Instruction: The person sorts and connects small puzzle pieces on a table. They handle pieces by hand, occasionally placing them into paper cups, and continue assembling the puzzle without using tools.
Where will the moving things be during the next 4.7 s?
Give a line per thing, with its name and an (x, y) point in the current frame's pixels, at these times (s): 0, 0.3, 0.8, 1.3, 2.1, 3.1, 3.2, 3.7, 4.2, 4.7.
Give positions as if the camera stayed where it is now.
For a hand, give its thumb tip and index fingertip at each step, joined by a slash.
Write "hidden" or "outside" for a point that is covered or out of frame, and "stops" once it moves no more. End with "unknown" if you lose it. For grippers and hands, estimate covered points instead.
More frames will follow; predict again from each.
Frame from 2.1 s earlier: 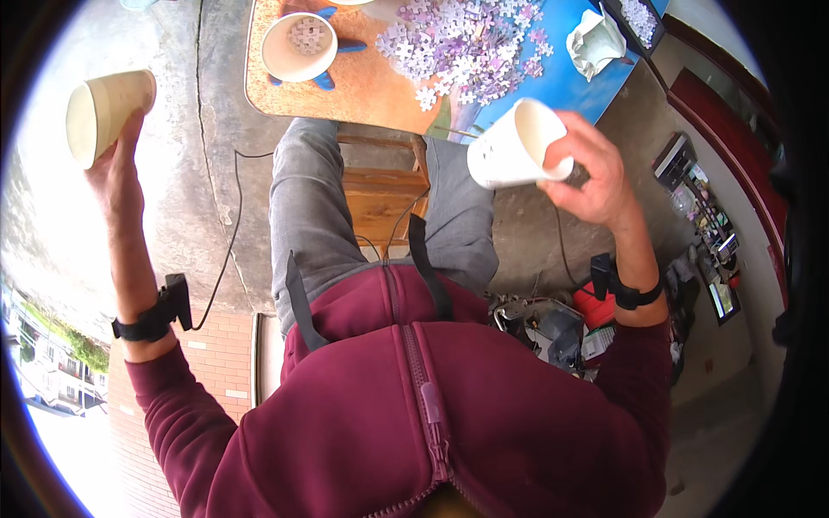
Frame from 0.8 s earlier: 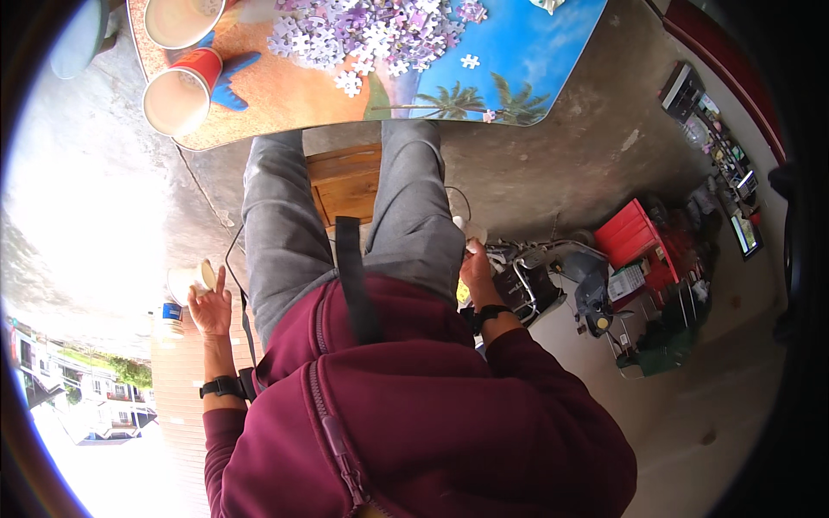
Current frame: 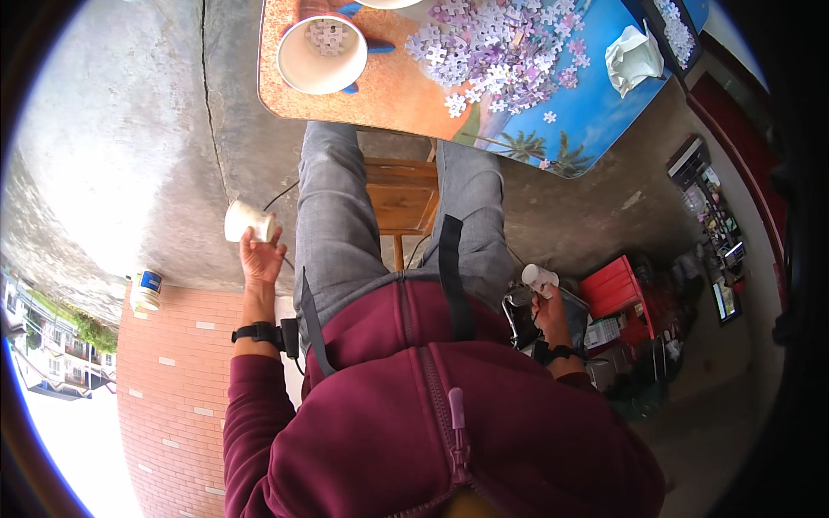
cream paper cup: (249, 223) (221, 330) (192, 315) (224, 236) (188, 100) (225, 33) (224, 35) (227, 31) (229, 29) (231, 24)
white paper cup: (540, 280) (545, 347) (538, 285) (527, 230) (371, 122) stops
red paper cup: (389, 3) (389, 3) (389, 3) (389, 3) (389, 3) (389, 3) (389, 3) (389, 3) (389, 3) outside
left hand: (247, 232)/(258, 219) (217, 326)/(228, 328) (189, 307)/(196, 315) (225, 237)/(221, 233) (226, 106)/(202, 85) (265, 35)/(241, 23) (264, 35)/(241, 24) (266, 33)/(240, 24) (272, 30)/(240, 20) (275, 27)/(240, 16)
right hand: (549, 284)/(542, 285) (551, 340)/(551, 342) (557, 324)/(555, 329) (537, 224)/(535, 221) (388, 121)/(395, 106) unknown

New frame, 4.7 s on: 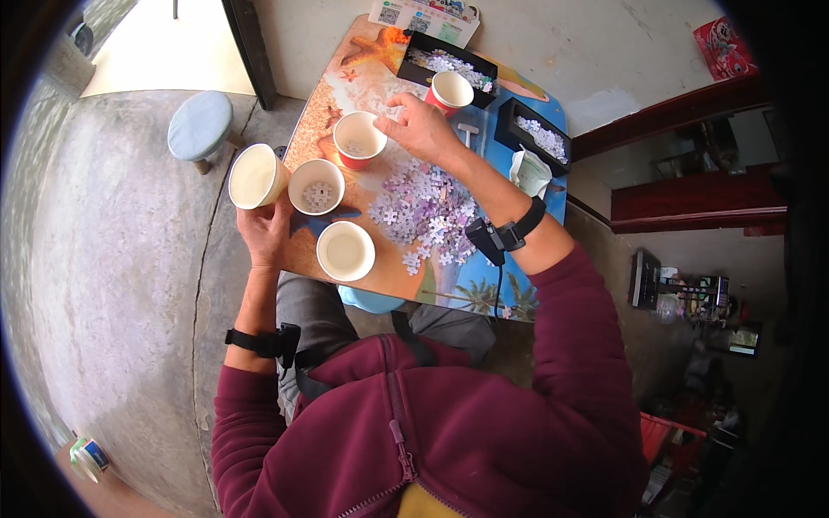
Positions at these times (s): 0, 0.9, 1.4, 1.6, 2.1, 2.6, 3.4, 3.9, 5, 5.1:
cream paper cup: (258, 177) (261, 178) (262, 176) (259, 176) (265, 175) (261, 175) (291, 212) (304, 209) stops
white paper cup: (346, 251) (346, 251) (346, 251) (346, 251) (346, 251) (346, 250) (315, 153) stops
red paper cup: (316, 188) (316, 188) (316, 188) (318, 187) (352, 111) stops
red paper cup: (359, 139) (392, 94) stops
left hand: (284, 191)/(264, 176) (286, 192)/(267, 177) (289, 191)/(268, 174) (288, 189)/(266, 173) (292, 190)/(269, 175) (288, 186)/(273, 175) (310, 214)/(277, 188) (322, 232)/(290, 205) (391, 241)/(395, 230) (388, 238)/(388, 227)
right hand: (382, 122)/(391, 112) (410, 92)/(418, 77) (361, 156)/(345, 134) (351, 189)/(336, 180) (369, 128)/(370, 115) (376, 266)/(358, 244) (350, 190)/(340, 159) (426, 241)/(424, 226) (418, 220)/(416, 182) (413, 221)/(409, 189)

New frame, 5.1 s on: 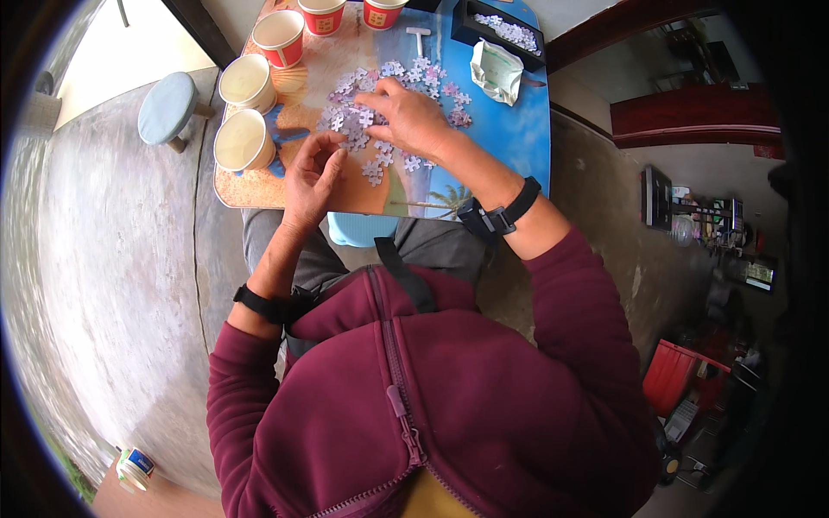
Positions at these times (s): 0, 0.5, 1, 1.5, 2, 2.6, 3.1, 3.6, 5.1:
handful of purple puzzle pieces: hidden (401, 115) (366, 142) (348, 147) (348, 147) (350, 151) stops
small pale puzzle piece: hidden hidden hidden hidden (369, 139) (383, 130) (393, 126) (321, 74) hidden
left hand: (343, 153)/(342, 142) (361, 117)/(398, 130) (353, 120)/(383, 111) (329, 126)/(366, 118) stops
right hand: (372, 133)/(362, 101) (405, 99)/(399, 83) (407, 123)/(398, 100) (377, 148)/(371, 128) (376, 148)/(374, 129) (389, 138)/(386, 121) (405, 118)/(405, 120) (334, 64)/(335, 65) (370, 138)/(367, 125)

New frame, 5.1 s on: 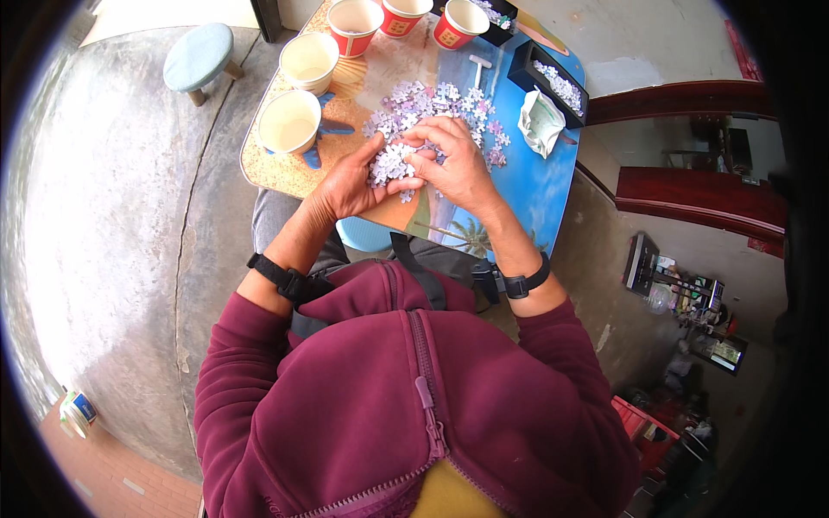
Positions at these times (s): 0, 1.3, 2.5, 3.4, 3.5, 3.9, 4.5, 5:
handful of purple puzzle pieces: (392, 163) (393, 164) (394, 164) (382, 171) (380, 172) (378, 172) (392, 171) (387, 168)
small pale puzzle piece: hidden (416, 124) (415, 121) (574, 101) (573, 102) (560, 107) (421, 167) (414, 157)
left hand: (380, 132)/(415, 138) (381, 130)/(420, 143) (388, 133)/(427, 141) (382, 143)/(400, 152) (381, 142)/(400, 151) (378, 142)/(398, 151) (402, 156)/(410, 162) (402, 156)/(402, 161)
right hand: (414, 154)/(414, 141) (428, 127)/(424, 128) (424, 114)/(423, 115) (583, 92)/(581, 94) (581, 97)/(579, 98) (565, 104)/(563, 103) (425, 158)/(417, 154) (426, 139)/(418, 150)

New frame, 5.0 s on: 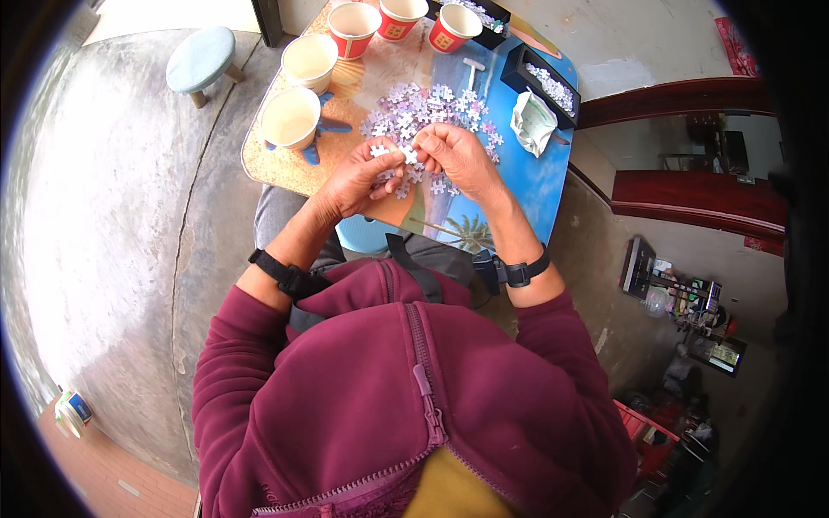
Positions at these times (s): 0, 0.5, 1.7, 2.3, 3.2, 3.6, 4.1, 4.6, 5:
handful of purple puzzle pieces: (383, 166) (382, 165) (375, 170) (380, 173) (377, 170) (372, 175) (376, 151) (383, 148) (371, 140)
small pale puzzle piece: (409, 154) (418, 60) hidden hidden hidden hidden hidden hidden hidden
small pale puzzle piece: hidden hidden (385, 154) (415, 135) hidden hidden hidden hidden hidden
small pale puzzle piece: hidden hidden hidden hidden hidden hidden hidden (389, 162) (411, 145)
left hand: (397, 154)/(397, 159) (378, 134)/(398, 149) (369, 130)/(400, 136) (390, 137)/(414, 143) (382, 137)/(394, 152) (378, 139)/(381, 159) (367, 114)/(375, 122) (371, 110)/(381, 118) (361, 112)/(384, 109)
right hand: (421, 137)/(413, 149) (418, 64)/(418, 77) (402, 156)/(397, 145) (427, 134)/(423, 144) (417, 32)/(413, 44) (402, 147)/(393, 155) (407, 161)/(408, 167) (394, 169)/(392, 173) (420, 153)/(418, 157)

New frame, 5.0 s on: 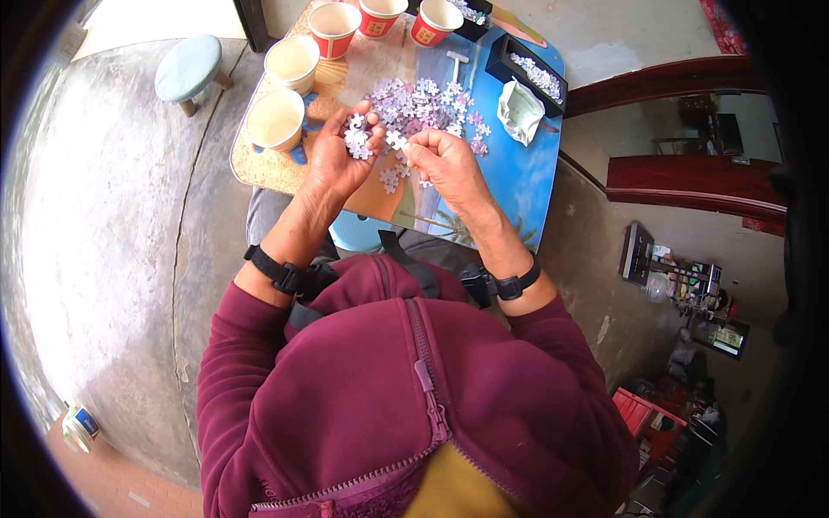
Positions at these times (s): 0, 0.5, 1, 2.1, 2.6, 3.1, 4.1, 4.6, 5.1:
handful of purple puzzle pieces: (358, 137) (367, 160) (368, 159) (367, 160) (365, 160) (366, 164) (364, 157) (363, 161) (366, 168)
small pale puzzle piece: (396, 140) (413, 127) (406, 89) hidden hidden hidden hidden hidden hidden
left hand: (346, 110)/(369, 106) (373, 129)/(398, 132) (367, 130)/(398, 135) (358, 120)/(397, 125) (354, 120)/(390, 124) (355, 121)/(392, 129) (350, 115)/(390, 117) (349, 119)/(391, 127) (373, 129)/(396, 137)
right hand: (406, 147)/(404, 151) (420, 130)/(419, 135) (413, 92)/(414, 99) (371, 44)/(377, 52) (384, 137)/(382, 122) (384, 139)/(382, 128) (392, 96)/(390, 90) (387, 142)/(383, 132) (401, 133)/(402, 128)

